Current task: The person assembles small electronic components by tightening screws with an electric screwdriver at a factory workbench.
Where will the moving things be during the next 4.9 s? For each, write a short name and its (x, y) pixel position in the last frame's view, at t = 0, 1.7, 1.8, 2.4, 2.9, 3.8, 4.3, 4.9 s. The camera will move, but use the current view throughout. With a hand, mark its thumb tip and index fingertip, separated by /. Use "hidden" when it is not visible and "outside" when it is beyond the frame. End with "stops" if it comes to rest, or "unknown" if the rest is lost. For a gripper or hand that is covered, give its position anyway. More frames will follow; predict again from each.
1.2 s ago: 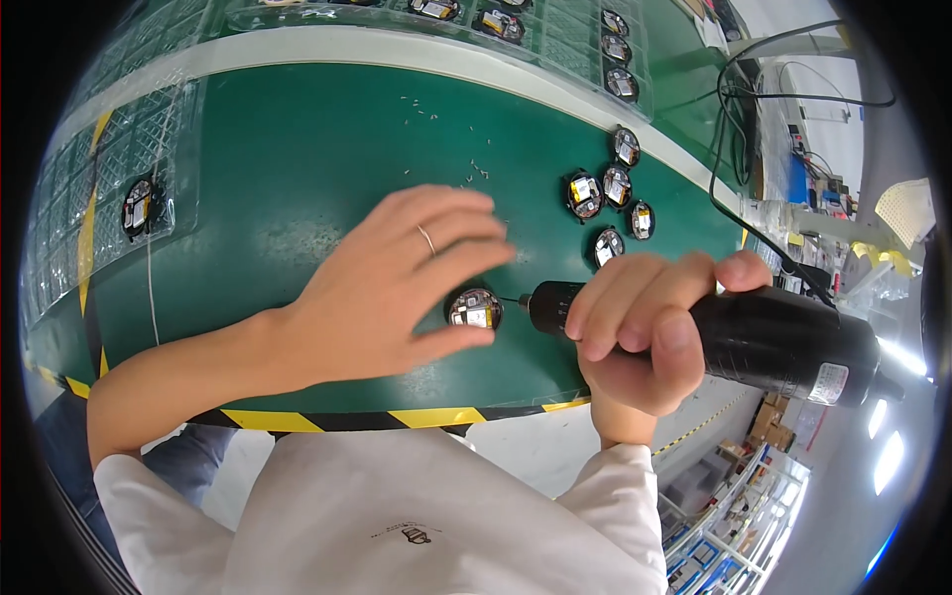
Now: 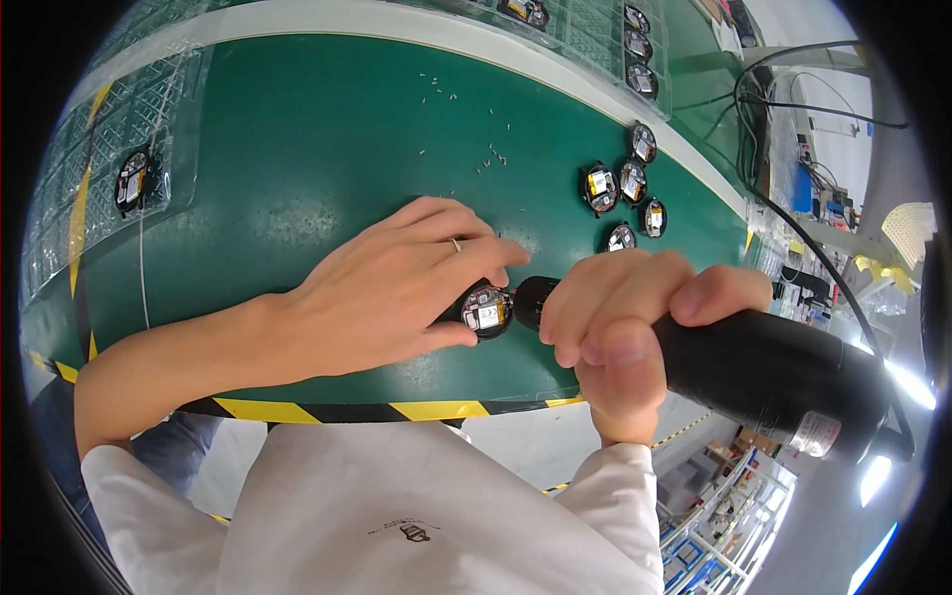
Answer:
black electric screwdriver: (721, 357) (725, 327) (723, 328) (720, 334) (782, 326) (750, 293) (746, 293) (746, 340)
left hand: (465, 339)/(515, 268) (457, 328)/(483, 283) (457, 329)/(484, 284) (453, 329)/(473, 287) (446, 331)/(473, 292) (480, 319)/(494, 306) (486, 330)/(501, 301) (450, 323)/(481, 309)
right hand: (607, 337)/(694, 294) (626, 303)/(691, 233) (624, 304)/(690, 234) (597, 311)/(673, 241) (795, 310)/(839, 273) (724, 263)/(750, 220) (722, 266)/(751, 215) (720, 418)/(742, 270)

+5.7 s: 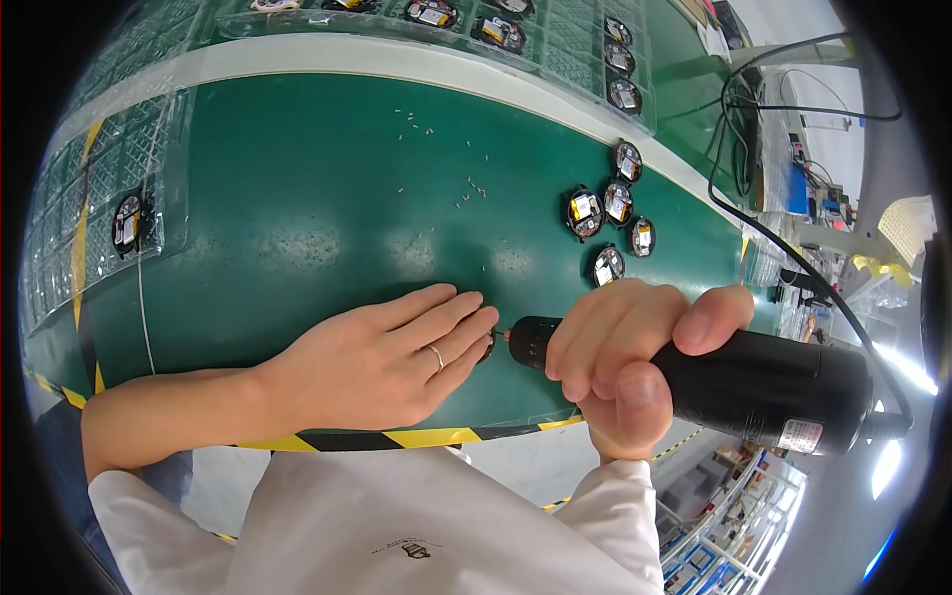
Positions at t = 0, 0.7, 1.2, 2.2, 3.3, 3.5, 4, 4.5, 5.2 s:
black electric screwdriver: (699, 375) (690, 395) (712, 406) (777, 320) (778, 287) (780, 285) (799, 304) stops
round black watch module: (483, 344) (487, 341) (479, 351) (555, 321) (634, 265) stops
round black watch module: (583, 213) (583, 213) (583, 213) (583, 213) (583, 213) (583, 213) (615, 201) (653, 187) (653, 187)
left hand: (442, 361)/(469, 335) (444, 360)/(467, 337) (476, 367)/(477, 345) (506, 376)/(548, 342) (430, 210)/(485, 124) (412, 196)/(463, 104) (586, 322)/(628, 255) (610, 119)/(627, 79) (492, 341)/(543, 268)
right hand: (589, 380)/(692, 326) (591, 407)/(696, 345) (692, 416)/(766, 354) (788, 297)/(804, 257) (761, 249)/(782, 222) (764, 248)/(782, 217) (805, 268)/(811, 245) stops

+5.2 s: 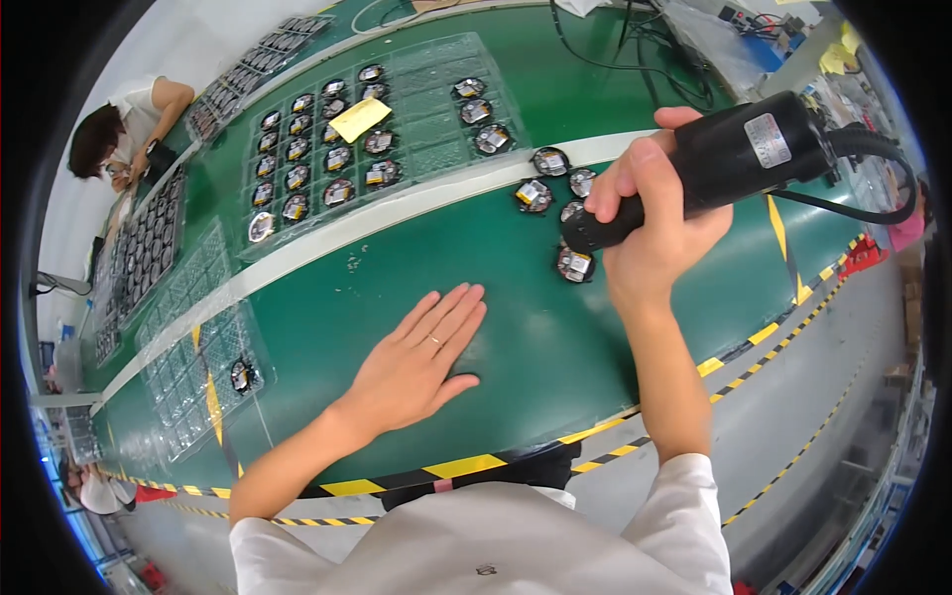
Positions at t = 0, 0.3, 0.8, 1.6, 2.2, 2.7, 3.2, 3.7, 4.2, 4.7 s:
black electric screwdriver: (692, 174) (686, 178) (620, 149) (736, 152) (757, 159) (786, 186) (820, 237) (783, 210) (794, 213) (797, 213)
left hand: (482, 381)/(492, 311) (536, 387)/(554, 319) (389, 317)/(385, 255) (545, 177)/(568, 146) (584, 198)/(595, 175) (622, 228)/(632, 204) (634, 261)/(652, 249) (614, 250)/(630, 211) (601, 250)/(613, 229) (632, 265)/(642, 254)
right hand: (641, 140)/(658, 111) (638, 140)/(656, 114) (556, 148)/(571, 120) (695, 109)/(710, 102) (739, 119)/(745, 113) (799, 145)/(797, 136) (852, 217)/(845, 212) (813, 182)/(801, 197) (815, 182)/(809, 193) (820, 185)/(811, 197)

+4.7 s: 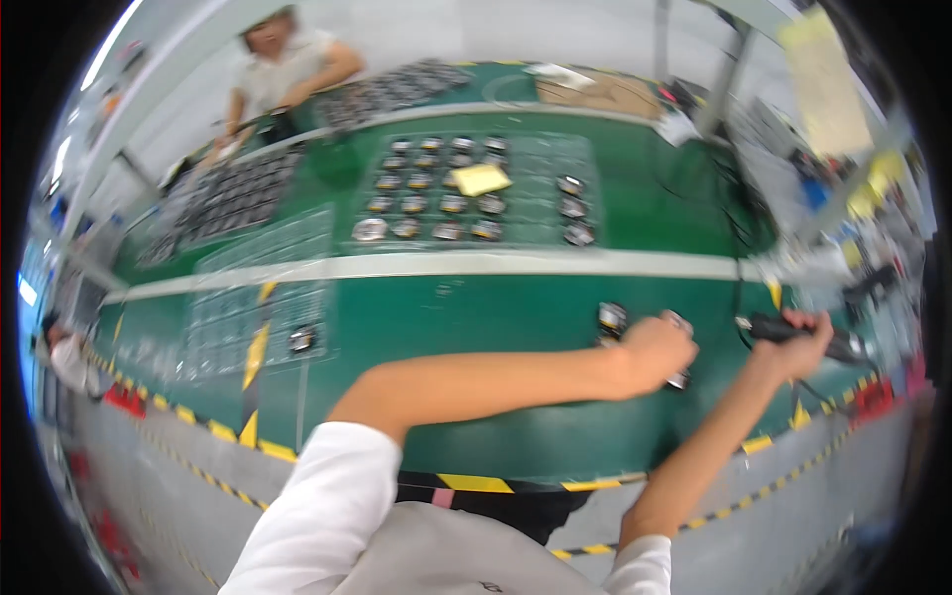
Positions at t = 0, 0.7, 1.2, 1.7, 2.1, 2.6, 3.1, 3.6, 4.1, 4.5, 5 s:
black electric screwdriver: (800, 336) (802, 340) (794, 331) (787, 323) (789, 323) (789, 321) (766, 308) (664, 265) (661, 256) stops
left hand: (657, 362)/(667, 355) (662, 347)/(670, 339) (665, 393)/(677, 383) (616, 328)/(642, 313) (590, 328)/(618, 326) (579, 344)/(609, 329) (578, 341)/(601, 336) (566, 177)/(575, 158) (565, 147)/(548, 131) (558, 130)/(528, 132) (541, 146)/(511, 143)
right hand: (824, 312)/(814, 322) (825, 314)/(817, 322) (816, 304)/(809, 313) (805, 295)/(802, 297) (807, 295)/(803, 299) (806, 293)/(803, 295) (783, 275)/(779, 278) (664, 239)/(660, 240) (657, 231)/(651, 235) stops

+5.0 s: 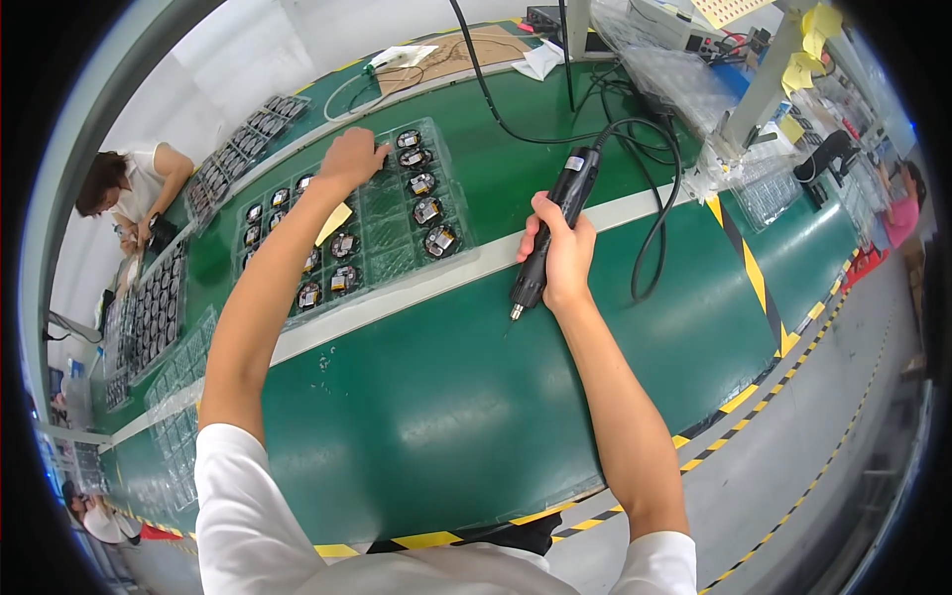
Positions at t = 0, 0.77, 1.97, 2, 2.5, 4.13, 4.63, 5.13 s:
black electric screwdriver: (555, 228) (553, 229) (560, 229) (556, 227) (554, 226) (543, 234) (514, 224) (539, 234)
left hand: (393, 144)/(364, 153) (421, 215)/(389, 200) (374, 245)/(364, 217) (358, 234)/(349, 214) (322, 235)/(302, 234) unknown
right hand: (540, 196)/(536, 201) (536, 196)/(535, 201) (541, 195)/(539, 202) (542, 195)/(540, 202) (538, 195)/(538, 204) (514, 201)/(525, 206) (500, 203)/(527, 186) (531, 226)/(532, 224)

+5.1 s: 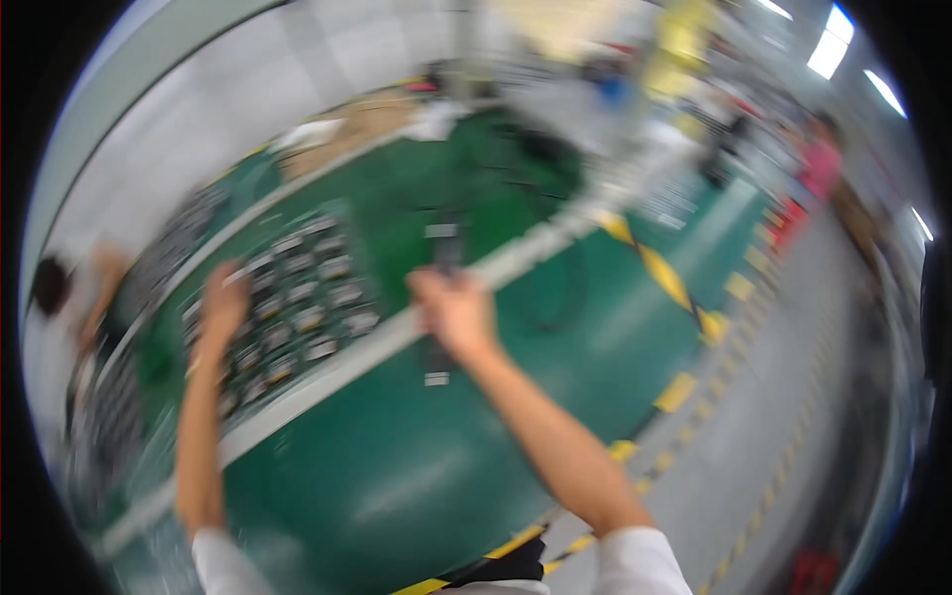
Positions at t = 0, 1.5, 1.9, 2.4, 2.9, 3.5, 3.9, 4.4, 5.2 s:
stack of round black watch modules: hidden (261, 281) (263, 281) (261, 309) (249, 315) (261, 342) (254, 357) (273, 356) (265, 397)
left hand: (259, 280)/(254, 274) (258, 285)/(255, 272) (268, 280)/(261, 271) (274, 307)/(262, 304) (265, 302)/(253, 311) (268, 331)/(258, 334) (266, 347)/(255, 358) (283, 350)/(270, 352) (265, 373)/(266, 389)
right hand: (432, 292)/(433, 289) (418, 274)/(422, 277) (416, 277)/(419, 279) (418, 275)/(421, 277) (418, 275)/(422, 279) (407, 278)/(418, 283) (402, 273)/(412, 280) (403, 276)/(412, 282) (420, 275)/(431, 274)

